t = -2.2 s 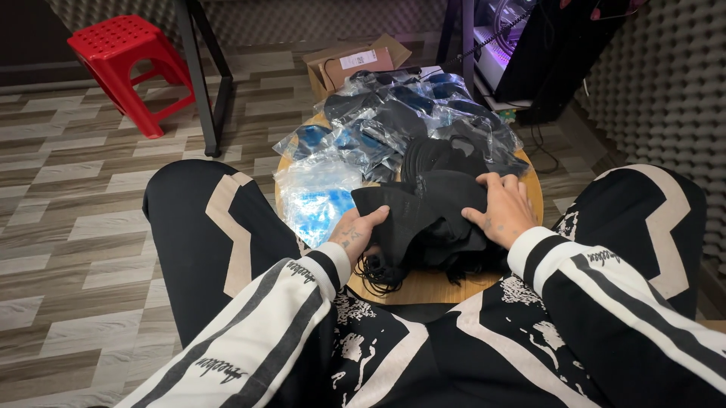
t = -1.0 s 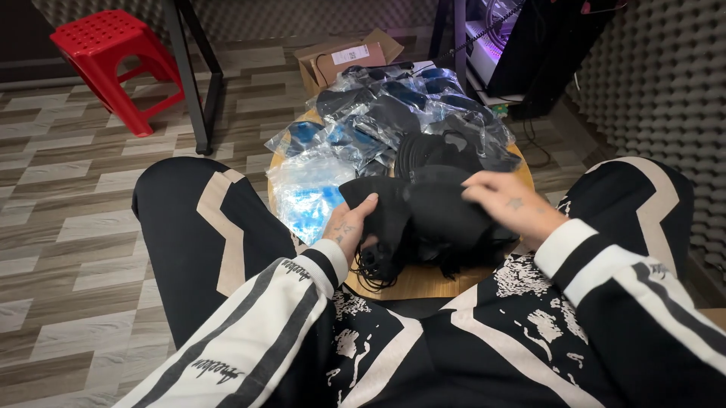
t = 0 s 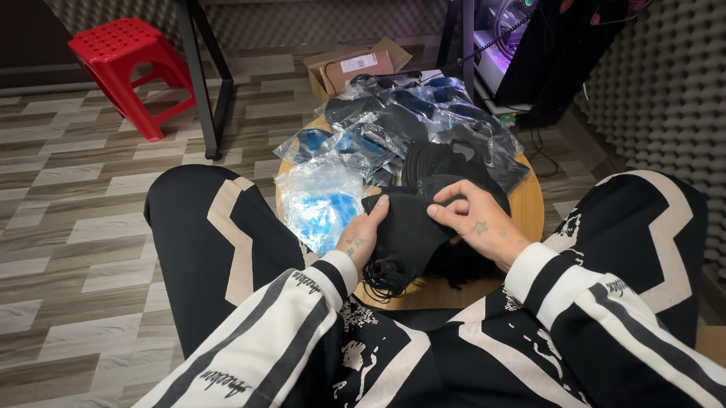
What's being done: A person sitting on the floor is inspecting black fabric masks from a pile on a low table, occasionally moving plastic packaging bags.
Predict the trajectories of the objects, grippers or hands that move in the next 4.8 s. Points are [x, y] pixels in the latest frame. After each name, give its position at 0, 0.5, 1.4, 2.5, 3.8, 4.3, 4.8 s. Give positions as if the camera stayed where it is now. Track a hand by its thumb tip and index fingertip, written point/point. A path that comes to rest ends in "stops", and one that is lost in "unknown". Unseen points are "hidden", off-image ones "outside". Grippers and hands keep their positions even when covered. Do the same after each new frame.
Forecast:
black fabric mask: hidden hidden [447, 203] [455, 202] [410, 228] stops
left hand: [390, 188]/[374, 212] [366, 185]/[384, 180] [378, 200]/[370, 214] [385, 204]/[376, 217] [398, 204]/[399, 215] [381, 177]/[382, 209] [375, 178]/[396, 177]
right hand: [432, 211]/[438, 203] [437, 205]/[429, 215] [446, 206]/[447, 199] [478, 191]/[484, 178] [434, 212]/[435, 210] [435, 212]/[438, 208] [433, 207]/[424, 217]

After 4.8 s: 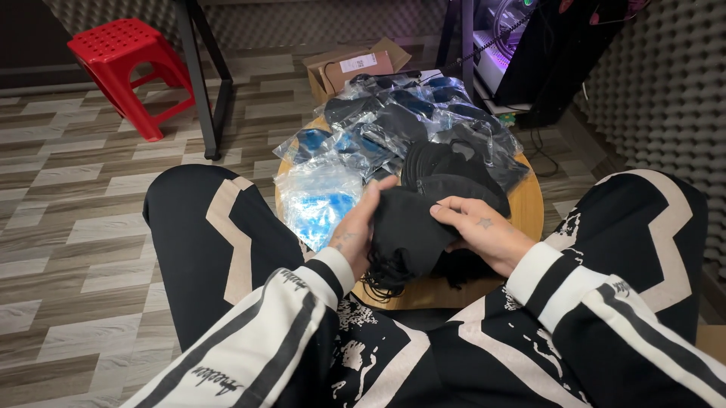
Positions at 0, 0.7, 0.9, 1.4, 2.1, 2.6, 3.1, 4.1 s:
stack of black fabric masks: [403, 236] [403, 235] [403, 235] [392, 233] [396, 233] [395, 233] [383, 228] [400, 240]
black fabric mask: hidden hidden hidden [449, 201] [449, 201] [462, 194] [423, 241] [410, 229]
left hand: [376, 178]/[397, 177] [368, 175]/[397, 177] [367, 173]/[398, 177] [381, 208]/[375, 219] [385, 210]/[378, 219] [383, 207]/[376, 217] [387, 206]/[380, 215] [390, 189]/[381, 212]
right hand: [434, 207]/[425, 217] [425, 202]/[415, 212] [425, 202]/[416, 212] [439, 208]/[441, 204] [468, 203]/[480, 178] [489, 169]/[488, 164] [441, 206]/[431, 210] [432, 206]/[436, 201]

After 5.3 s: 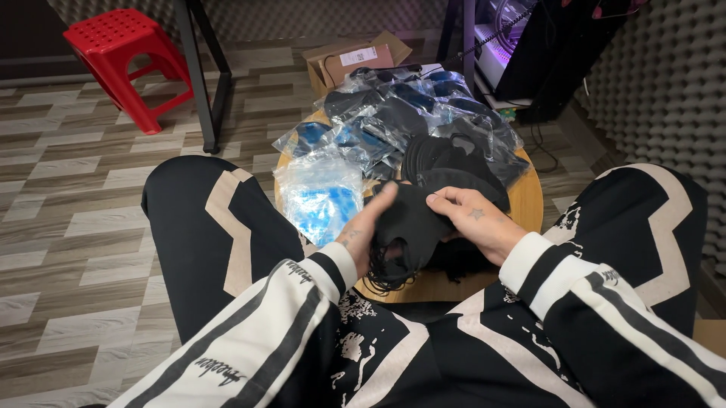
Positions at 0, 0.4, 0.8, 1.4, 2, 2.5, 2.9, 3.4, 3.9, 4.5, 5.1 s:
stack of black fabric masks: [403, 232] [394, 229] [397, 229] [396, 227] [389, 225] [396, 235] [398, 236] [401, 236] [404, 228] [403, 230] [394, 229]
black fabric mask: hidden [448, 197] [448, 197] [454, 198] [472, 201] [405, 227] [410, 225] [410, 230] [410, 220] [410, 221] hidden
left hand: [392, 180]/[404, 183] [383, 201]/[376, 211] [385, 201]/[379, 212] [386, 202]/[380, 212] [379, 194]/[372, 203] [393, 204]/[385, 209] [402, 204]/[397, 208] [393, 188]/[384, 209] [373, 174]/[395, 169] [389, 182]/[403, 184] [384, 201]/[377, 212]
right hand: [430, 196]/[423, 208] [442, 199]/[443, 200] [466, 199]/[479, 174] [477, 191]/[486, 175] [506, 174]/[504, 172] [430, 209]/[428, 203] [437, 210]/[441, 206] [436, 207]/[439, 202] [436, 198]/[429, 214] [432, 194]/[425, 205] [464, 196]/[466, 188]

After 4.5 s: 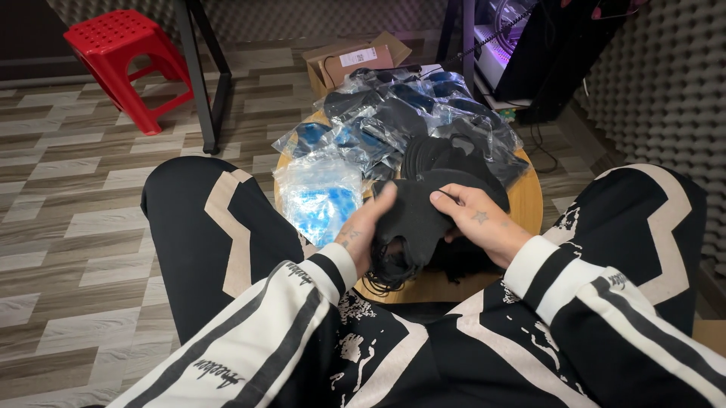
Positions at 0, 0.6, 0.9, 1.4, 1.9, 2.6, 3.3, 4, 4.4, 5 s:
stack of black fabric masks: [404, 230] [394, 228] [398, 230] [398, 229] [397, 229] [387, 225] [399, 232] [403, 232] stops
black fabric mask: hidden [450, 198] [450, 198] [450, 198] [459, 195] [460, 220] [412, 221] [412, 225] [412, 218] [409, 220]
left hand: [390, 181]/[403, 183] [384, 200]/[377, 211] [384, 202]/[380, 212] [384, 204]/[381, 212] [383, 204]/[379, 212] [376, 194]/[369, 203] [401, 202]/[401, 203] [395, 185]/[387, 202] [371, 174]/[390, 167] [368, 168]/[393, 173]
right hand: [433, 194]/[425, 204] [465, 195]/[466, 187] [470, 195]/[478, 175] [469, 200]/[484, 174] [489, 179]/[488, 174] [478, 185]/[468, 190] [438, 200]/[442, 196] [434, 198]/[436, 200] [435, 191]/[427, 206] [430, 191]/[425, 202]

